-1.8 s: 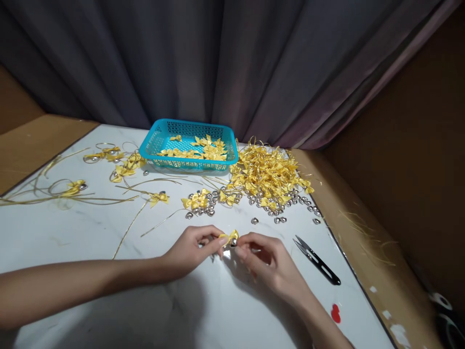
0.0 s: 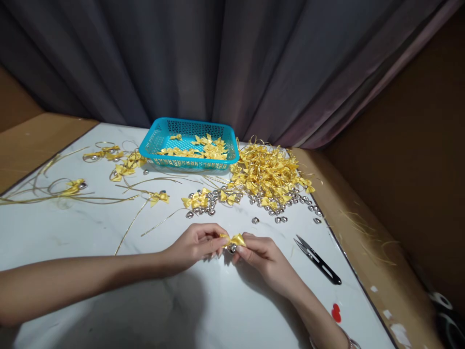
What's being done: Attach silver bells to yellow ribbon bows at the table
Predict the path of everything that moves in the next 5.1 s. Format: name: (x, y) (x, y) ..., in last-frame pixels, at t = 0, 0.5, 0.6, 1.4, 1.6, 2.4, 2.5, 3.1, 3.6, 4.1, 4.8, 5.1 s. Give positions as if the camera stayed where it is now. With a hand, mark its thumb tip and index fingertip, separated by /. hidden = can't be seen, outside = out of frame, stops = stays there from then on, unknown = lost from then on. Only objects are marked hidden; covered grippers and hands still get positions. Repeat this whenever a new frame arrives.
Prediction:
yellow ribbon bow with silver bell: (234, 241) (236, 253) (236, 250) (234, 241) (236, 229) (215, 212) (214, 217) (220, 241) (212, 229) stops
thin gold cord piece: hidden hidden hidden hidden hidden hidden hidden hidden (209, 175) (210, 184) (201, 219) (205, 200)
left hand: (232, 240)/(227, 247) (233, 251)/(228, 259) (232, 247)/(227, 255) (230, 240)/(229, 245) (225, 222)/(227, 218) (217, 209)/(221, 204) (216, 210)/(220, 203) (218, 234)/(230, 236) (203, 215)/(218, 212) (196, 200)/(216, 193) (203, 216)/(210, 217) (197, 204)/(196, 215)
right hand: (235, 245)/(232, 267) (233, 256)/(229, 274) (226, 263)/(227, 271) (230, 242)/(239, 257) (237, 232)/(248, 250) (236, 229)/(236, 245) (237, 230)/(240, 250) (232, 184)/(236, 196) (204, 182)/(207, 182) (210, 175)/(207, 180) (213, 190)/(211, 186) (216, 199)/(214, 197)

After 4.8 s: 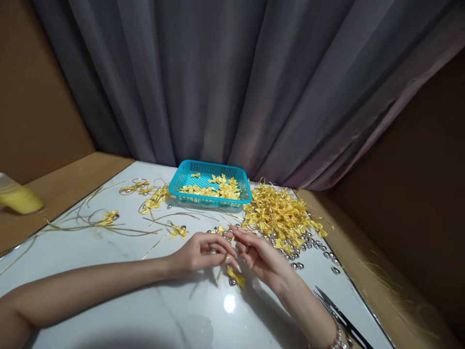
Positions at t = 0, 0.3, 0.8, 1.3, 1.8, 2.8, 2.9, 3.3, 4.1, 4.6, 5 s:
thin gold cord piece: (225, 260) (228, 241) (227, 273) (231, 288) (233, 278) (232, 270) (233, 271) (233, 276) (233, 276) (227, 282) (231, 286)
left hand: (229, 258)/(233, 258) (224, 245)/(220, 255) (225, 265)/(216, 277) (230, 288)/(227, 302) (232, 280)/(227, 292) (232, 265)/(228, 287) (233, 270)/(231, 287) (233, 278)/(229, 291) (233, 278)/(225, 289) (233, 277)/(221, 292) (229, 288)/(221, 297)
right hand: (235, 231)/(232, 227) (238, 241)/(235, 238) (233, 270)/(233, 275) (236, 294)/(235, 289) (233, 281)/(232, 286) (230, 272)/(235, 279) (231, 271)/(237, 278) (231, 279)/(235, 279) (231, 288)/(228, 290) (228, 288)/(235, 299) (230, 297)/(231, 299)

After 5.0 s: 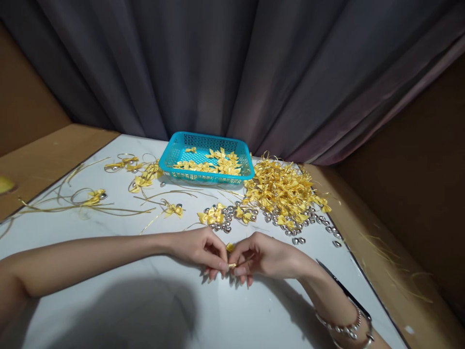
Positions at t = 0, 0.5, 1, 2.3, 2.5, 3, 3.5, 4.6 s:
yellow ribbon bow with silver bell: (230, 248) (230, 248) (230, 248) (230, 248) (237, 257) (235, 256) (236, 252) (243, 251)
thin gold cord piece: (232, 266) (232, 265) (231, 267) (251, 258) (250, 260) (242, 259) (244, 255) hidden
left hand: (230, 269)/(222, 275) (229, 268)/(222, 275) (229, 271)/(222, 276) (234, 233)/(233, 237) (236, 257)/(235, 250) (228, 255)/(230, 258) (238, 291)/(230, 255) (240, 255)/(241, 259)
right hand: (231, 277)/(232, 278) (233, 270)/(235, 279) (230, 272)/(232, 279) (257, 259)/(250, 270) (253, 263)/(251, 276) (243, 262)/(238, 272) (250, 257)/(242, 269) (256, 258)/(247, 272)

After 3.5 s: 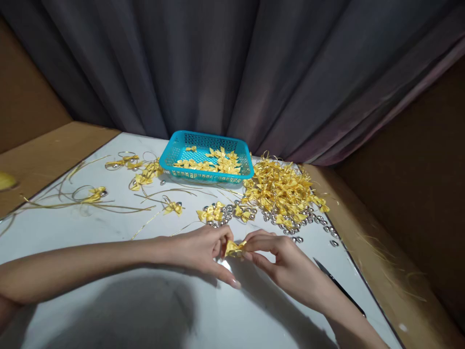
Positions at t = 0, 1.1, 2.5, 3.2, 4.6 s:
thin gold cord piece: (242, 252) hidden hidden hidden (276, 208)
left hand: (235, 286)/(228, 252) (238, 252)/(239, 256) (237, 239)/(231, 251) (237, 250)/(230, 260) (232, 244)/(225, 256)
right hand: (248, 254)/(240, 265) (254, 255)/(244, 268) (243, 250)/(247, 254) (238, 253)/(246, 257) (280, 213)/(277, 205)

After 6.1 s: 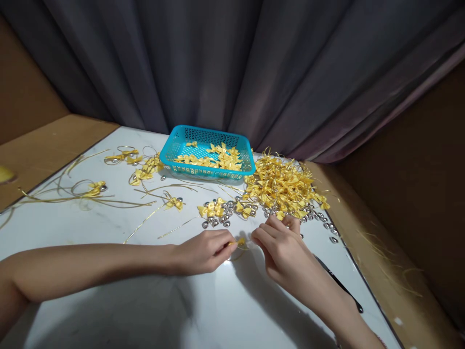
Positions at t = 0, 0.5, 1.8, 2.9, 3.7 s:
yellow ribbon bow with silver bell: (237, 242) (239, 248) stops
left hand: (234, 246)/(226, 257) (235, 249)/(227, 262) (236, 256)/(230, 265) (236, 255)/(229, 265) (236, 253)/(229, 262)
right hand: (274, 251)/(260, 254) (276, 254)/(262, 258) (263, 247)/(258, 254) (258, 252)/(257, 257) (254, 237)/(257, 252)

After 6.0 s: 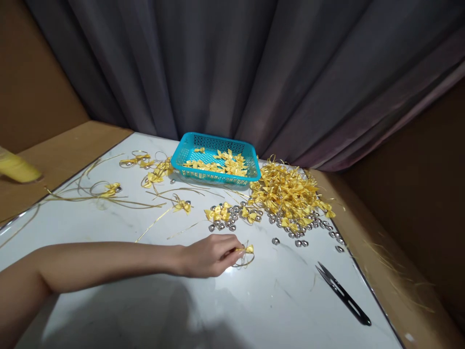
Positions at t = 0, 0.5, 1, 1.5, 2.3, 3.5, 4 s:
yellow ribbon bow with silver bell: (245, 250) (245, 250) (246, 253) (250, 264) (246, 249) (245, 244) (243, 243)
thin gold cord piece: (247, 243) (247, 243) (248, 246) (249, 257) (250, 258) (244, 253) (246, 258)
left hand: (241, 252)/(237, 262) (241, 253)/(238, 263) (241, 257)/(237, 266) (242, 268)/(242, 275) (241, 255)/(244, 260) (241, 249)/(243, 255) (241, 249)/(242, 254)

